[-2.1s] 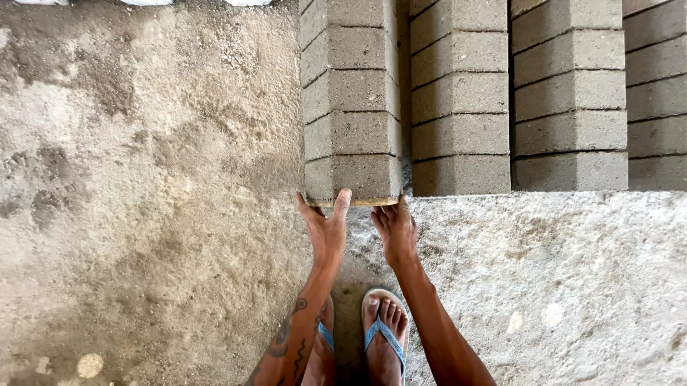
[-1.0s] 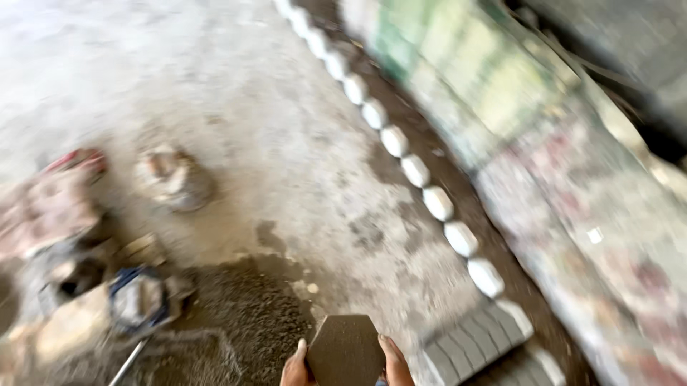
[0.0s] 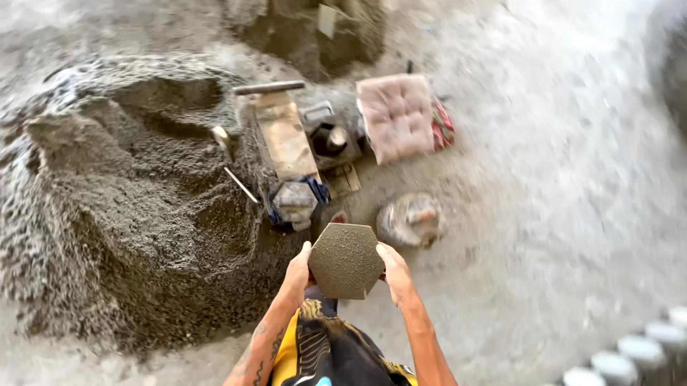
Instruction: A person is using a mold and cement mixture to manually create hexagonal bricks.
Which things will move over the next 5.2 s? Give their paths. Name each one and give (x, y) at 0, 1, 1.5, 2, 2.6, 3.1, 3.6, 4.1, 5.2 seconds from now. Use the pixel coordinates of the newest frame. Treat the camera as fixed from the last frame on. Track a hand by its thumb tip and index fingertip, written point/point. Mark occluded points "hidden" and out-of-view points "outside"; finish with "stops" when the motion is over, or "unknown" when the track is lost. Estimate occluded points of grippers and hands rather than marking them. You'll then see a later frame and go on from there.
flat hexagonal base plate: (346, 261) (299, 131) (270, 144) (277, 144) stops
metal mold with hexagonal cavity: (331, 139) (331, 139) (331, 139) (331, 139) (331, 139) (327, 144) (330, 142) (331, 134) (281, 145)
left hand: (309, 242)/(322, 250) (290, 159)/(296, 157) (280, 143)/(265, 153) (289, 141)/(278, 153) (317, 106)/(305, 105) (332, 176)/(330, 174) (311, 238)/(319, 235) (323, 179)/(336, 175) (260, 187)/(266, 192)
right hand: (376, 245)/(374, 241) (275, 114)/(276, 111) (275, 136)/(257, 133) (282, 133)/(268, 130) (295, 99)/(305, 118) (311, 119)/(311, 117) (295, 119)/(300, 115) (299, 98)/(309, 100) (237, 111)/(235, 110)

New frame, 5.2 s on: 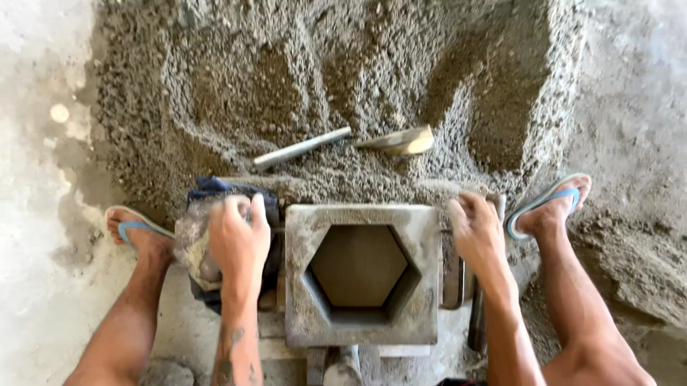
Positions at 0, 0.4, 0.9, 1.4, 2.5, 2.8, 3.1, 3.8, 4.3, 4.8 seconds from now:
gray rectangular scraper board: (303, 148) (299, 126) (281, 96) (327, 115) (295, 127) (333, 184) (309, 204) (289, 284) (306, 226) (299, 281)
tan rectangular scraper board: (397, 142) (401, 139) (454, 123) (442, 136) (448, 123) (455, 205) (421, 188) (397, 226) (398, 326) (427, 237)
left hand: (261, 196)/(251, 206) (276, 141)/(280, 130) (281, 112)/(269, 126) (325, 140)/(320, 149) (310, 183)/(305, 149) (336, 232)/(316, 201) (319, 229)/(307, 212) (302, 288)/(280, 263) (314, 252)/(313, 228) (310, 310)/(295, 283)
right hand: (448, 203)/(454, 198) (428, 141)/(423, 125) (459, 146)/(449, 132) (439, 152)/(438, 147) (430, 204)/(445, 176) (421, 257)/(436, 233) (437, 234)/(435, 222) (437, 274)/(415, 251) (422, 329)/(423, 330) (452, 256)/(440, 246)

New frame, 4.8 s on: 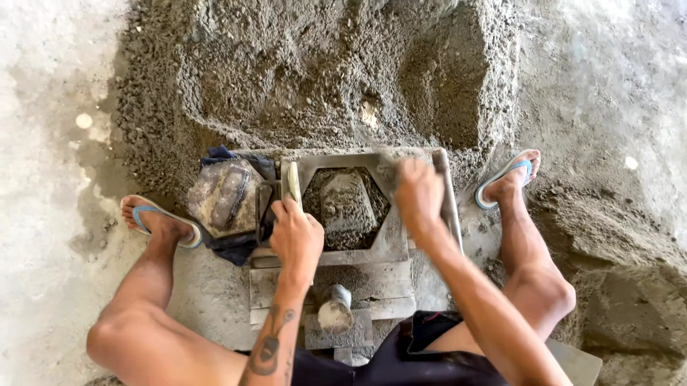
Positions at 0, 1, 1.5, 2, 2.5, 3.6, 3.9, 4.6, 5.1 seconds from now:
gray rectangular scraper board: (293, 193) (284, 210) (306, 187) (301, 167) (293, 121) stops
tan rectangular scraper board: (390, 169) (342, 188) (393, 178) (365, 214) (387, 156) (377, 117) stops
left hand: (302, 220)/(290, 204) (294, 227)/(284, 207) (313, 212)/(304, 191) (300, 188)/(306, 175) (279, 122)/(281, 118) (368, 149)/(370, 111) (333, 188)/(375, 148) (371, 215)/(380, 171) (386, 199)/(392, 171)
right hand: (408, 178)/(400, 174) (376, 191)/(361, 185) (412, 219)/(404, 209) (394, 213)/(391, 208) (415, 159)/(410, 158) (416, 118)/(358, 119) (413, 131)/(392, 140) (417, 135)/(391, 124) (425, 174)/(385, 166)

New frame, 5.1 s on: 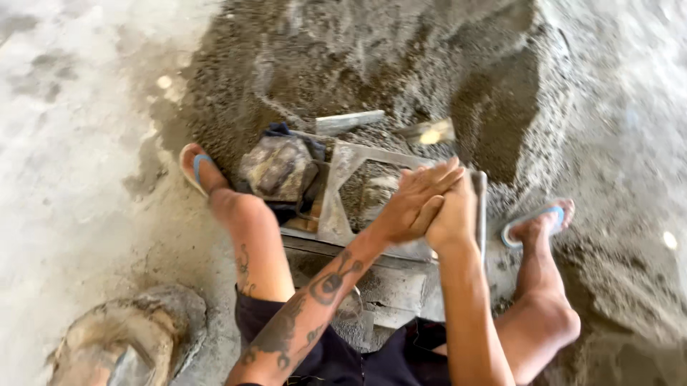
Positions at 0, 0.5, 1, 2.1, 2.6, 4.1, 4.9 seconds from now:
hexagonal press lid with wooden handle: (107, 367) (107, 367) (120, 371) (385, 192) (379, 191) (374, 196) (374, 196)
long cylindrical tamping rod: (480, 220) (480, 220) (480, 220) (480, 220) (480, 220) (499, 125) (383, 199)
left hand: (433, 187)/(442, 165) (139, 271)/(145, 253) (122, 383)/(98, 382) (381, 200)/(390, 180) (377, 199)/(382, 188) (349, 220)/(362, 157) (349, 219)/(360, 161)
right hand: (476, 168)/(440, 155) (196, 250)/(193, 236) (130, 361)/(96, 365) (414, 168)/(415, 188) (410, 184)/(405, 201) (439, 202)/(400, 233) (383, 201)/(371, 236)

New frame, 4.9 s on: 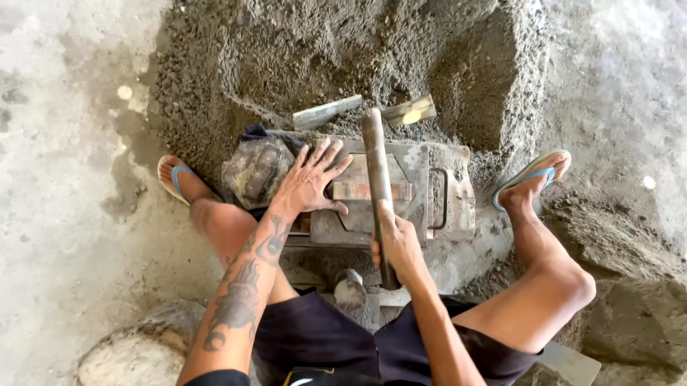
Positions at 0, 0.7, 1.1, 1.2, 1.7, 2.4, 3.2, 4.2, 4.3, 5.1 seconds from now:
hexagonal press lid with wooden handle: (369, 192) (369, 192) (369, 192) (369, 192) (369, 192) (375, 188) (261, 229) outside outside hidden
long cylindrical tamping rod: (381, 197) (404, 216) (397, 209) (391, 201) (398, 216) (429, 216) (427, 210) stops
left hand: (348, 217)/(350, 156) (351, 212)/(351, 155) (353, 212)/(353, 156) (353, 213)/(353, 157) (357, 214)/(352, 157) (383, 206)/(375, 163) (262, 234)/(263, 205) outside outside/(91, 384) outside
right hand: (381, 199)/(374, 234) (409, 214)/(399, 247) (403, 199)/(390, 234) (392, 209)/(385, 240) (404, 219)/(398, 247) (427, 223)/(427, 240) (315, 226)/(303, 191) outside/(116, 365) (123, 371)/(137, 342) (630, 380)/(593, 340)

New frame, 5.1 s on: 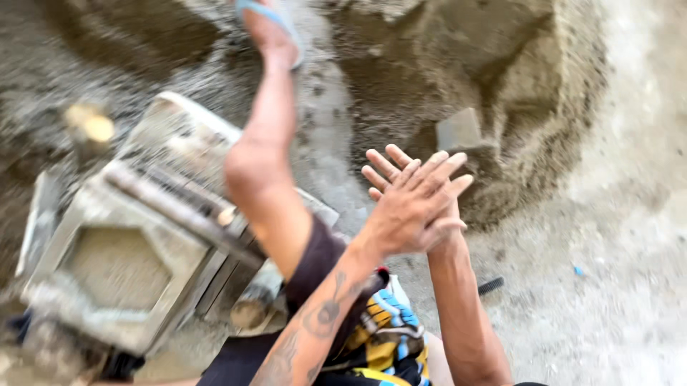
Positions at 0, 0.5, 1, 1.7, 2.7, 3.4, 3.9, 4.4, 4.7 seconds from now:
thin pale rectangular scoop plate: (459, 132) (459, 135) (511, 171) (427, 213) (453, 155) (231, 147) (157, 206) (93, 202) (77, 211)
left hand: (458, 228)/(465, 177) (404, 168)/(385, 168) (415, 185)/(396, 188) (417, 192)/(399, 195) (405, 148)/(398, 140) (31, 317)/(15, 286) (54, 312)/(26, 296) (130, 300)/(116, 294) (128, 293)/(113, 292)
right hand: (433, 162)/(389, 154) (465, 123)/(465, 121) (511, 167)/(507, 165) (425, 215)/(425, 213) (449, 167)/(453, 163) (230, 187)/(230, 180) (145, 260)/(143, 245) (126, 229)/(141, 221) (118, 238)/(131, 230)

